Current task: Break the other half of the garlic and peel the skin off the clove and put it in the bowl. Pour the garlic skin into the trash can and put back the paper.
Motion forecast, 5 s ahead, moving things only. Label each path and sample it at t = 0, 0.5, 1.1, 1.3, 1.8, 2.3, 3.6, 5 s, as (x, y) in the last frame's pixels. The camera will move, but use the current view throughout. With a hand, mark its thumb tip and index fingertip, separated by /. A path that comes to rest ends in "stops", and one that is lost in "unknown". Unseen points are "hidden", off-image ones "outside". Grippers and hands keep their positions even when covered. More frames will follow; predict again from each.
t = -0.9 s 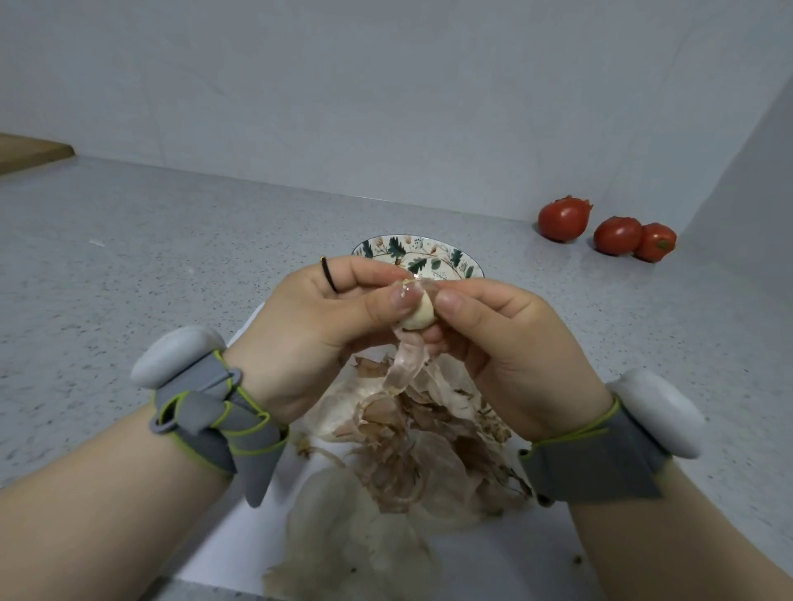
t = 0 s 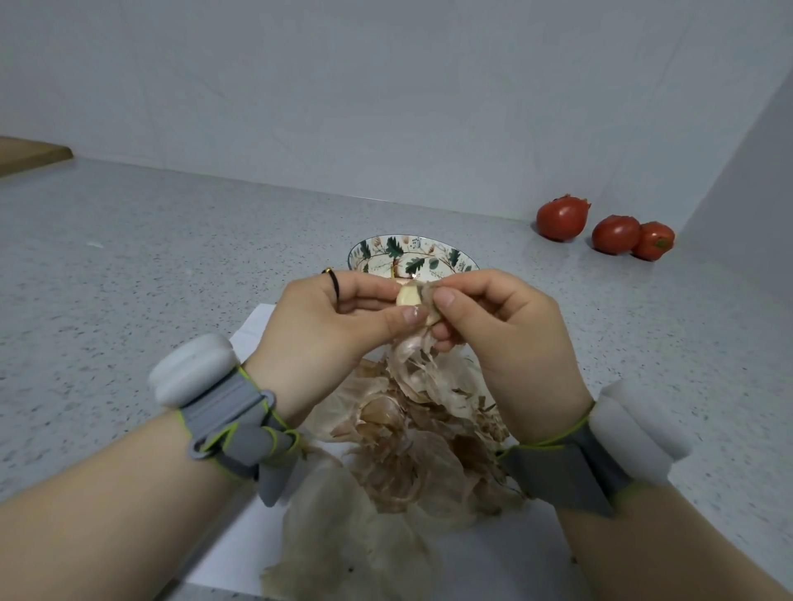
garlic clove: (410, 299) (391, 276) (405, 251) (424, 269) (418, 284) hidden hidden hidden
white sheet of paper: (372, 477) (372, 477) (372, 477) (372, 477) (372, 477) (372, 477) (372, 477) (380, 460)
pile of garlic skins: (399, 456) (399, 456) (399, 456) (399, 456) (399, 456) (399, 456) (399, 456) (415, 440)
strip of garlic clove skin: (419, 337) (457, 308) hidden hidden hidden hidden hidden hidden
left hand: (425, 318)/(417, 291) (412, 293)/(408, 273) (419, 262)/(420, 237) (439, 281)/(438, 255) (396, 192)/(381, 245) (356, 435)/(392, 329) (286, 364)/(251, 310) (209, 418)/(217, 424)
right hand: (429, 292)/(425, 290) (483, 273)/(481, 280) (489, 269)/(471, 294) (483, 277)/(470, 298) (500, 254)/(496, 299) (487, 294)/(478, 316) (619, 405)/(587, 384) (617, 467)/(602, 476)

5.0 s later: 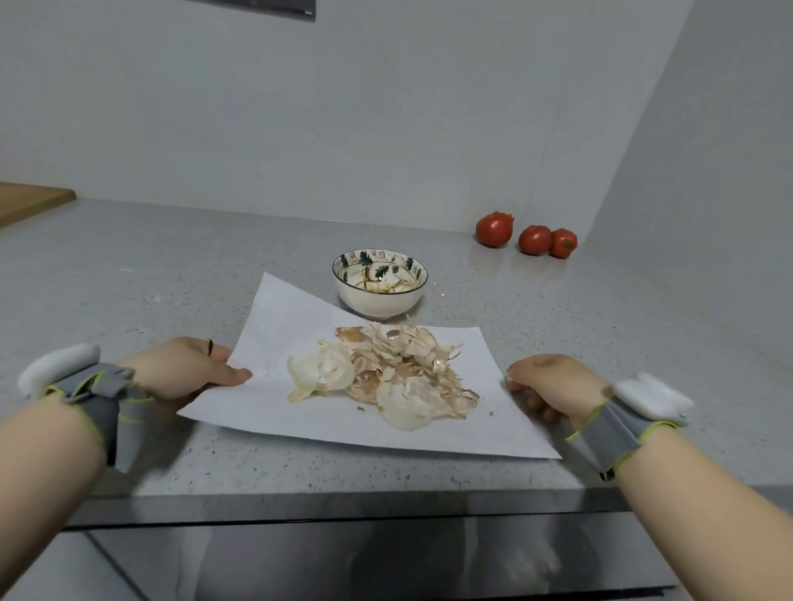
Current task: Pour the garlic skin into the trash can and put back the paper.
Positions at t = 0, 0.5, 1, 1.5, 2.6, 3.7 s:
white sheet of paper: (365, 387) (372, 400) (510, 442) outside outside (634, 337)
pile of garlic skins: (387, 374) (396, 393) (541, 443) outside outside hidden
left hand: (251, 374)/(255, 380) (236, 389)/(256, 385) (370, 421)/(376, 416) (632, 563)/(643, 595) (617, 600)/outside (378, 311)/(430, 361)
right hand: (509, 379)/(501, 386) (561, 400)/(555, 417) outside/(647, 490) outside outside outside

